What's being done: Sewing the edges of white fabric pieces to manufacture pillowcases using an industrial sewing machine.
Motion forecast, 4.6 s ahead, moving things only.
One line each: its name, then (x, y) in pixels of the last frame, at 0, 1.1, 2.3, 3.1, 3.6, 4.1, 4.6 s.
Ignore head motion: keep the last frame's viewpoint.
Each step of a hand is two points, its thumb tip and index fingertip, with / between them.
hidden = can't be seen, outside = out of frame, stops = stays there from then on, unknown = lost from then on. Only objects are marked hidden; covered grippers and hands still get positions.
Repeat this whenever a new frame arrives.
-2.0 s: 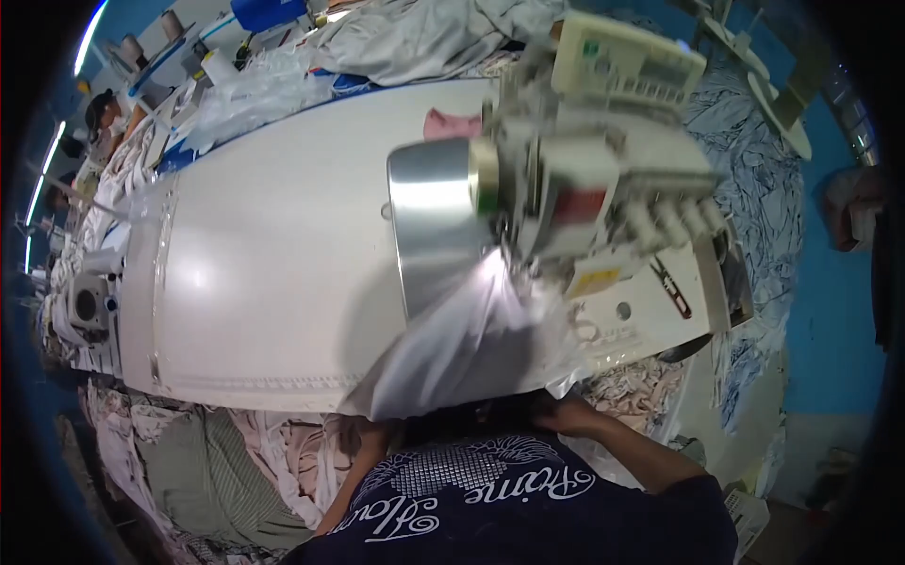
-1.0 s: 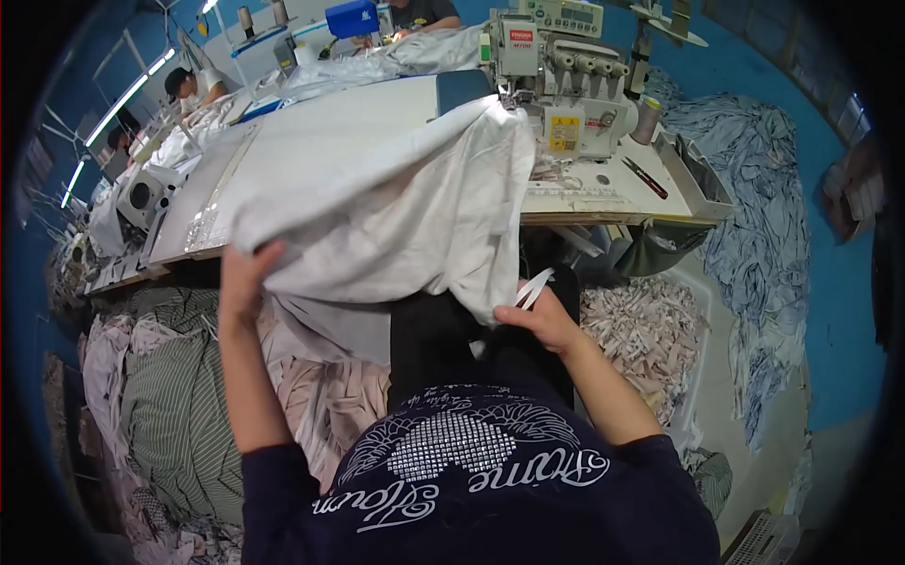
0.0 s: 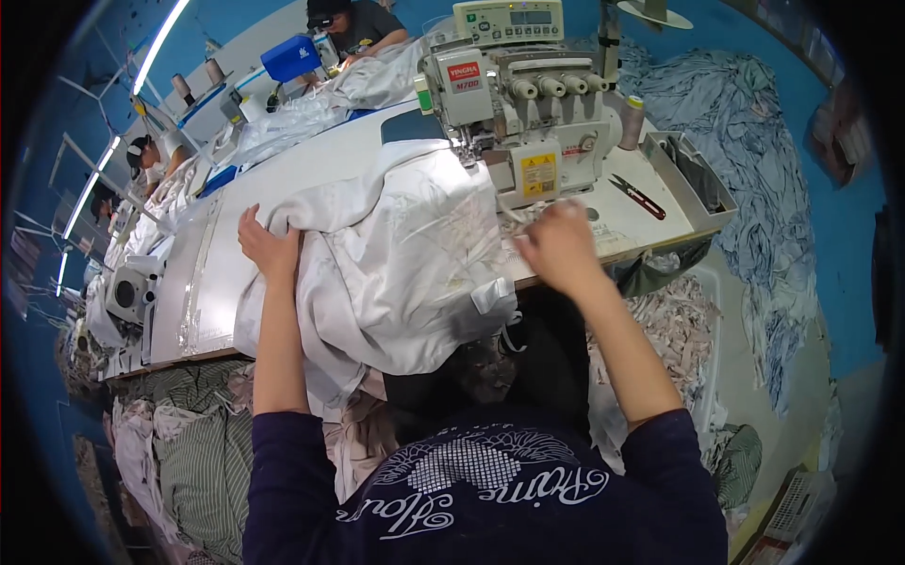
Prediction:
white and beige fabric piece: (389, 268) (384, 257) (390, 224) (378, 195) (401, 211) (342, 214) (342, 213)
left hand: (286, 224)/(258, 208) (301, 216)/(297, 216) (288, 138)/(285, 142) (278, 91)/(273, 97) (382, 128)/(360, 93) (466, 219)/(489, 190) (449, 225)/(465, 212)
right hand: (537, 246)/(539, 238) (488, 211)/(485, 218) (486, 212)/(486, 215) (483, 210)/(487, 215) (489, 204)/(490, 211) (501, 213)/(495, 219) (498, 211)/(498, 221)

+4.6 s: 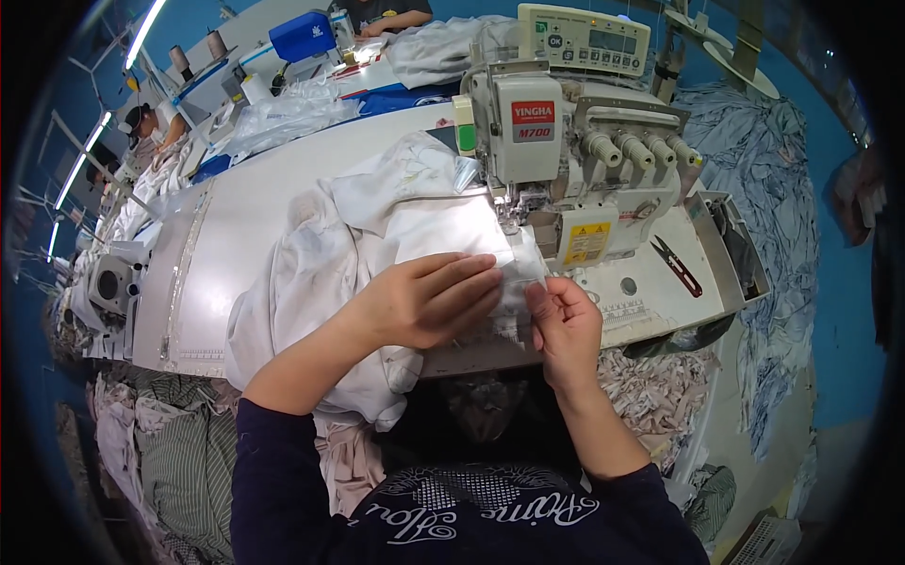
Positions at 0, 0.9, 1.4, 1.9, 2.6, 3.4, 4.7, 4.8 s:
white and beige fabric piece: (339, 268) (335, 255) (347, 301) (339, 324) (335, 327) (350, 320) (573, 379) (535, 369)
red and black thread snips: (676, 266) (676, 266) (676, 266) (674, 261) (500, 247) (693, 274) hidden hidden
left hand: (472, 297)/(494, 288) (460, 280)/(496, 260) (454, 227)/(480, 209) (429, 227)/(423, 216) (431, 211)/(429, 202) (386, 238)/(390, 202) (375, 365)/(387, 358) (358, 379)/(365, 376)
right hand: (533, 288)/(528, 293) (516, 283)/(518, 262) (541, 274)/(554, 256) (682, 273)/(688, 262) (537, 265)/(540, 228) (689, 275)/(700, 259) (729, 464)/(719, 379) (672, 424)/(667, 341)

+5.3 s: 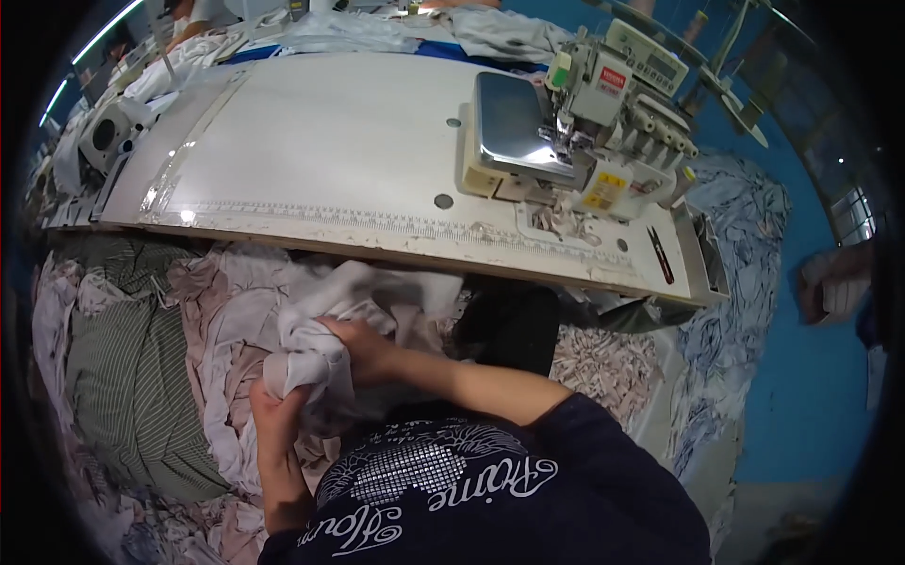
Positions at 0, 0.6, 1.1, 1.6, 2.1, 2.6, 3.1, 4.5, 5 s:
white and beige fabric piece: (332, 332) (519, 188) (337, 320) (138, 473) hidden hidden hidden hidden hidden
white and beige fabric piece: hidden hidden hidden hidden (249, 449) (249, 449) (248, 421) (213, 382) (234, 360)
left hand: (304, 385)/(301, 359) (341, 282)/(320, 261) (336, 371)/(354, 334) outside/(125, 535) unknown
right hand: (322, 381)/(300, 329) (550, 191)/(532, 170) (353, 359)/(315, 281) (177, 387)/(144, 318) (245, 341)/(233, 326) (349, 317)/(345, 315) (362, 344)/(357, 341) (228, 226)/(212, 228) unknown

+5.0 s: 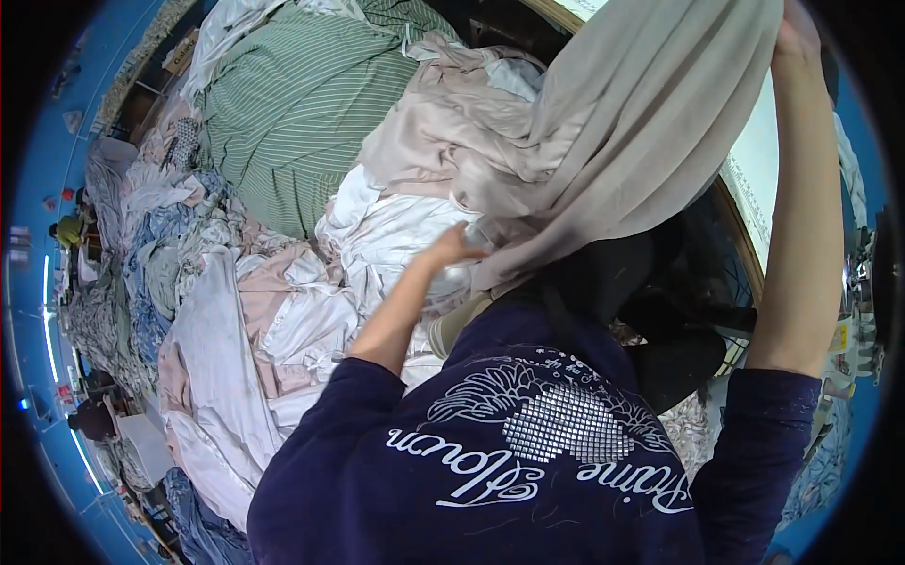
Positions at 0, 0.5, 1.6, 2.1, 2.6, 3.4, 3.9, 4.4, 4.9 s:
white and beige fabric piece: (519, 140) (594, 149) (522, 96) (551, 100) (527, 76) (533, 131) (458, 115) (397, 119) (643, 274)
left hand: (486, 254)/(465, 227) (493, 176)/(499, 185) unknown

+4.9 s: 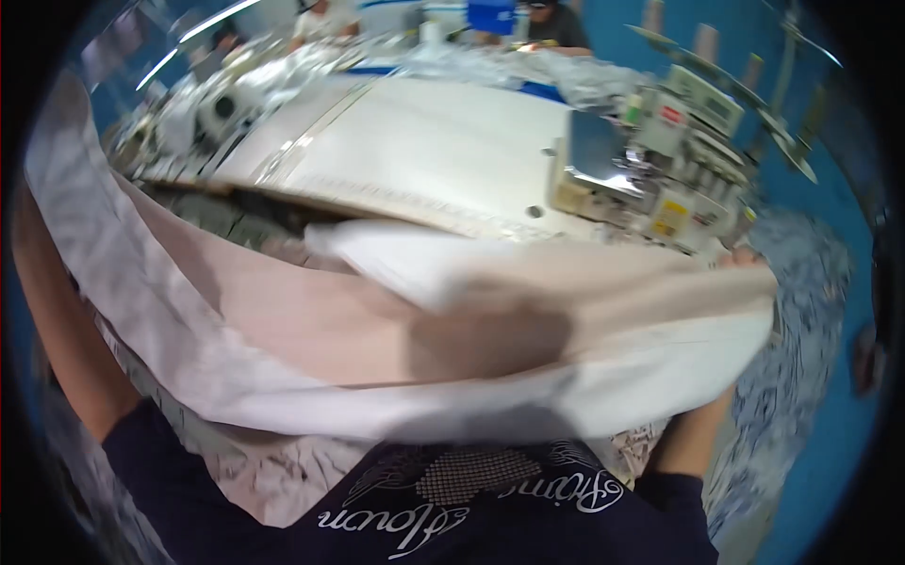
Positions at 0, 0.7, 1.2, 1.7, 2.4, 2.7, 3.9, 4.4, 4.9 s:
white and beige fabric piece: (417, 339) (541, 349) (523, 341) (600, 313) (344, 295) (437, 233) (536, 196) (540, 200) (536, 207)
left hand: (109, 117)/(134, 94) (530, 326)/(562, 278) (575, 299)/(588, 292) (526, 314)/(537, 296) (108, 198)/(108, 188) (270, 27)/(271, 18) (614, 180)/(617, 181) (613, 186)/(627, 184) (614, 194)/(625, 190)
right hand: (734, 287)/(738, 258) (579, 388)/(583, 374) (570, 354)/(581, 340) (726, 319)/(725, 305) (627, 346)/(630, 331) (629, 280)/(637, 272) (634, 250)/(645, 230) (639, 216)/(639, 207) (645, 206)/(649, 213)

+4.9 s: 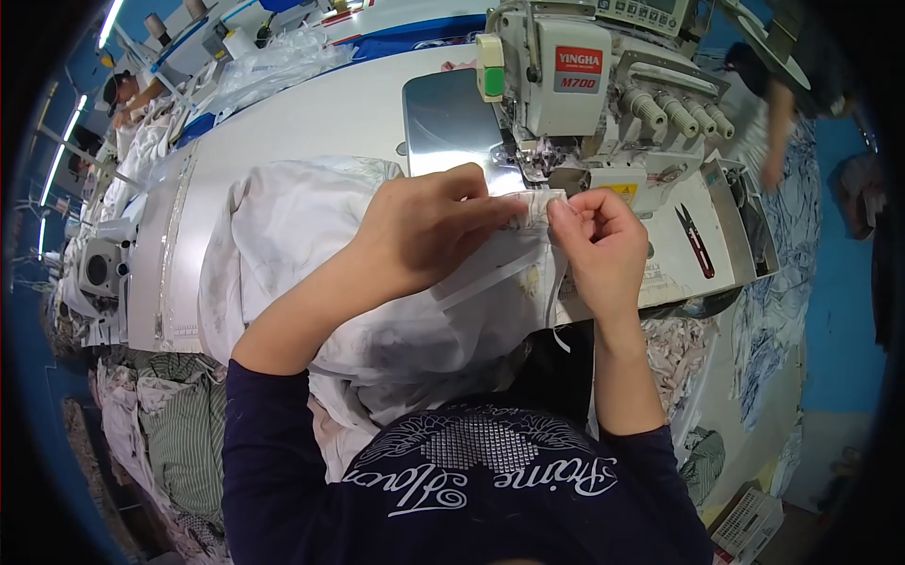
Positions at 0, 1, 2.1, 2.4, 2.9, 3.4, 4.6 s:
white and beige fabric piece: (389, 318) (391, 327) (389, 319) (399, 311) (409, 282) (390, 274) (402, 260)
left hand: (497, 223)/(514, 211) (512, 280)/(572, 215) (490, 256)/(511, 246) (484, 238)/(511, 223) (441, 149)/(477, 139) (328, 362)/(306, 342) (211, 259)/(216, 265)
right hand: (555, 206)/(564, 213) (583, 288)/(586, 266) (543, 275)/(538, 271) (544, 268)/(541, 266) (539, 242)/(535, 248) (536, 246)/(532, 261) (537, 246)/(539, 257)

